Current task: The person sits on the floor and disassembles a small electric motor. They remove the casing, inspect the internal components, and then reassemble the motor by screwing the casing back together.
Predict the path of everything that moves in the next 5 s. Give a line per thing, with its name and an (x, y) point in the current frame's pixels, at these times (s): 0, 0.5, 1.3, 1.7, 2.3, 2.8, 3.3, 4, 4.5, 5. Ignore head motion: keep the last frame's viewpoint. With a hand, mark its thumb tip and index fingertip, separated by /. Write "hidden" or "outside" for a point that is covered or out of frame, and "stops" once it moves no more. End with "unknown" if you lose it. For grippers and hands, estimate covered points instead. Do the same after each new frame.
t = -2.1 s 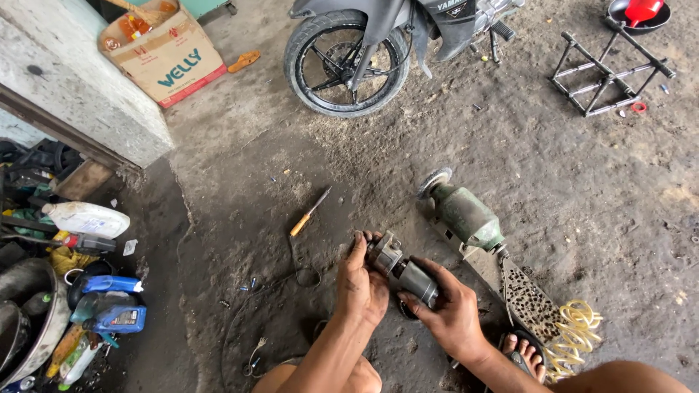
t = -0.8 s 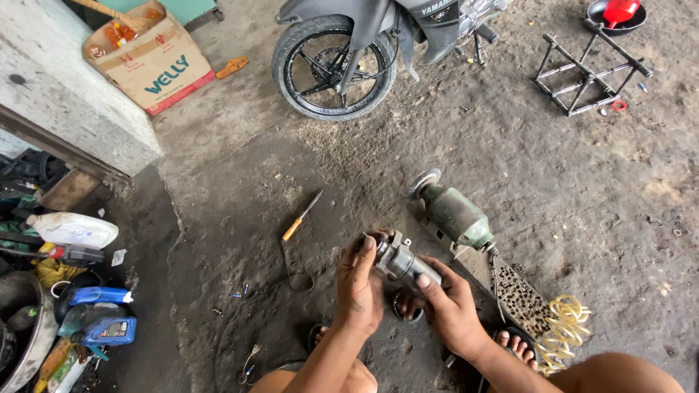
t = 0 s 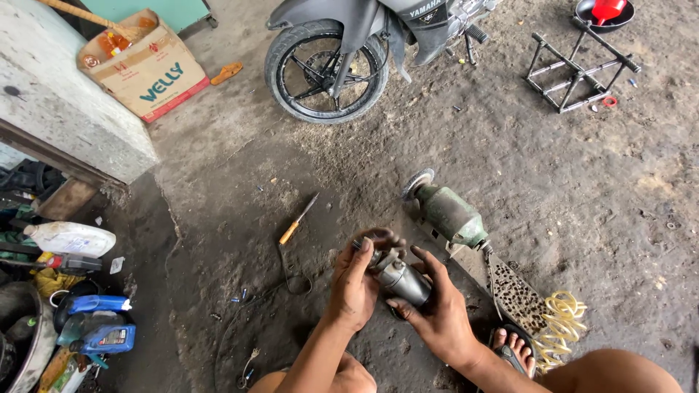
small cylindrical metal electric motor: (402, 279) (386, 285) (390, 284) (394, 288) (396, 286) (396, 288) (396, 288) (396, 289) (396, 285) (395, 269)
left hand: (368, 244)/(385, 234) (347, 243)/(354, 269) (349, 241)/(379, 264) (356, 244)/(377, 266) (361, 241)/(386, 266) (364, 243)/(389, 267) (366, 243)/(390, 267) (366, 241)/(390, 268) (366, 237)/(389, 263) (348, 235)/(388, 234)
right hand: (394, 308)/(419, 250) (388, 313)/(393, 283) (393, 309)/(408, 269) (389, 314)/(407, 278) (401, 304)/(397, 298) (404, 305)/(397, 304) (404, 306)/(396, 304) (395, 314)/(389, 300) (395, 308)/(392, 297) (411, 288)/(398, 282)

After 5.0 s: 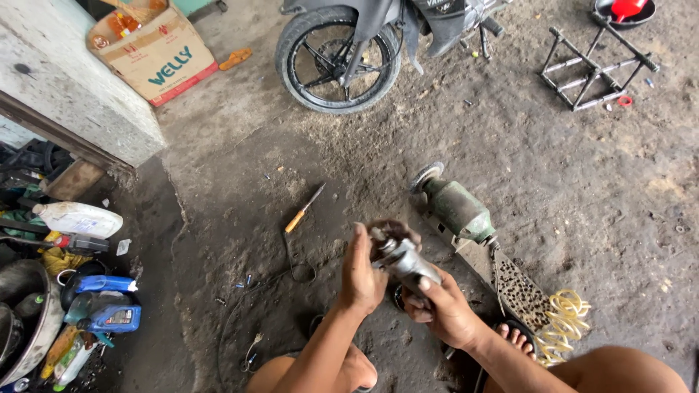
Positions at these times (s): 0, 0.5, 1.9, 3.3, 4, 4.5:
small cylindrical metal electric motor: (405, 263) (417, 266) (412, 255) (340, 262) (352, 243) (357, 246)
long thin metal bolts: hidden hidden hidden hidden (416, 237) (409, 272)
left hand: (359, 227)/(400, 227) (393, 240)/(390, 230) (378, 226)/(388, 217) (312, 230)/(324, 237) (323, 216)/(336, 219) (334, 223)/(343, 225)
right hand: (420, 282)/(406, 276) (433, 280)/(412, 274) (424, 272)/(419, 265) (424, 276)/(426, 278) (411, 221)/(416, 218) (430, 261)/(426, 250)

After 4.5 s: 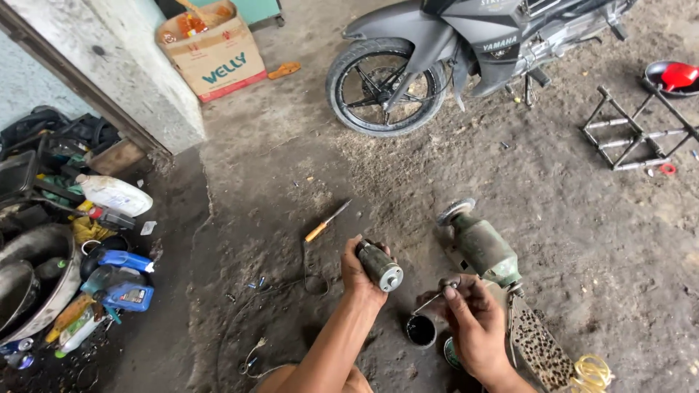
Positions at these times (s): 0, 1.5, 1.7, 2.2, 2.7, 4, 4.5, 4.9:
small cylindrical metal electric motor: (378, 265) (411, 280) (411, 276) (407, 272) (407, 273) (395, 269) stops
left hand: (358, 239)/(367, 242) (385, 248)/(410, 243) (412, 254)/(406, 241) (394, 242)/(406, 247) (394, 246)/(401, 248) (378, 240)/(386, 244) (381, 244)/(385, 243) (382, 244)/(389, 249)
right hand: (453, 294)/(450, 282) (415, 319)/(435, 283) (416, 314)/(433, 280) (424, 324)/(427, 312) (423, 324)/(431, 310) (433, 319)/(434, 305) (429, 318)/(432, 301) (425, 328)/(424, 296)

